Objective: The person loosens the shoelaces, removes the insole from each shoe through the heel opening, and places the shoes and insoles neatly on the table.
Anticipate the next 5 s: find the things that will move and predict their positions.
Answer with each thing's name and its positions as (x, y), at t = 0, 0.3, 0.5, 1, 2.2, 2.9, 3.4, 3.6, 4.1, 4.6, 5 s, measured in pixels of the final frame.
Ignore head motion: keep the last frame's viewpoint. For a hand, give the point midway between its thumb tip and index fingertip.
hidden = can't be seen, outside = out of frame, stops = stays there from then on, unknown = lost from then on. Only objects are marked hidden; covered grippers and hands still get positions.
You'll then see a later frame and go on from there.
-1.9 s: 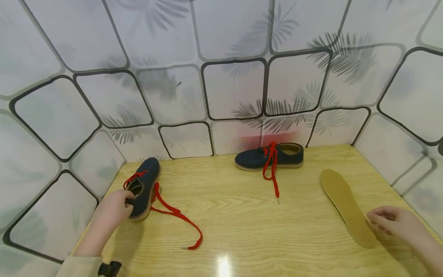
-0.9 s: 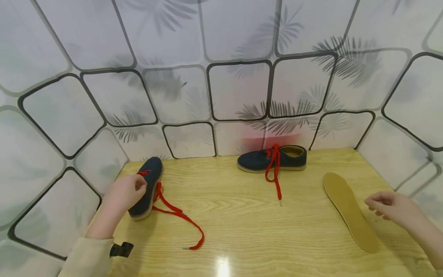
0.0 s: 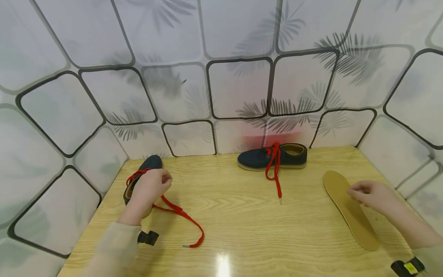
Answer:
left hand: (172, 182) (179, 181) (183, 181) (193, 181) (216, 178) (228, 172) (231, 167) (233, 165) (239, 162) (242, 161) (242, 159)
right hand: (348, 190) (344, 187) (341, 185) (329, 183) (315, 174) (310, 167) (304, 162) (304, 159) (301, 157) stops

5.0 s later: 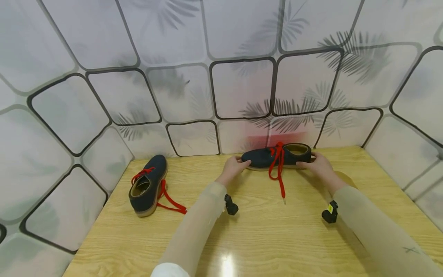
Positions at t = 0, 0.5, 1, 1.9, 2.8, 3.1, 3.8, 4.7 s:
navy shoe with red laces: (276, 158) (276, 158) (276, 158) (273, 158) (269, 164) (267, 169) (263, 180) (254, 197)
left hand: (246, 159) (244, 158) (243, 159) (239, 160) (230, 167) (227, 172) (220, 186) (213, 202)
right hand: (304, 157) (304, 157) (303, 156) (300, 156) (300, 162) (300, 168) (298, 180) (289, 194)

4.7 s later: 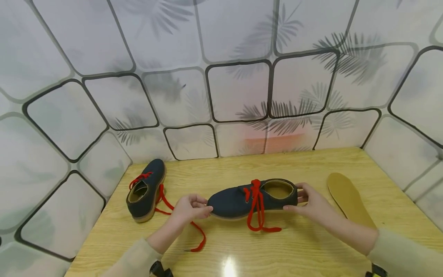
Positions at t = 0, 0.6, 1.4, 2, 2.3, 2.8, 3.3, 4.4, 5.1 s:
right hand: (288, 197) (283, 202) (281, 207) (282, 207) (281, 207) (281, 207) (281, 208) (284, 196) (273, 192)

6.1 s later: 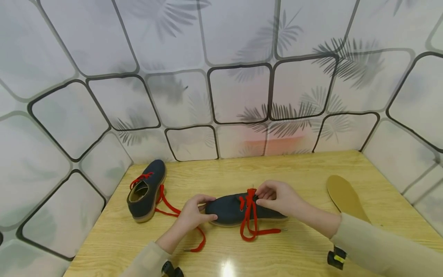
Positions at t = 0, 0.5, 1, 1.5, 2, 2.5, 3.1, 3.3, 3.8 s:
right hand: (256, 200) (252, 204) (255, 201) (254, 194) (257, 188) (255, 194) stops

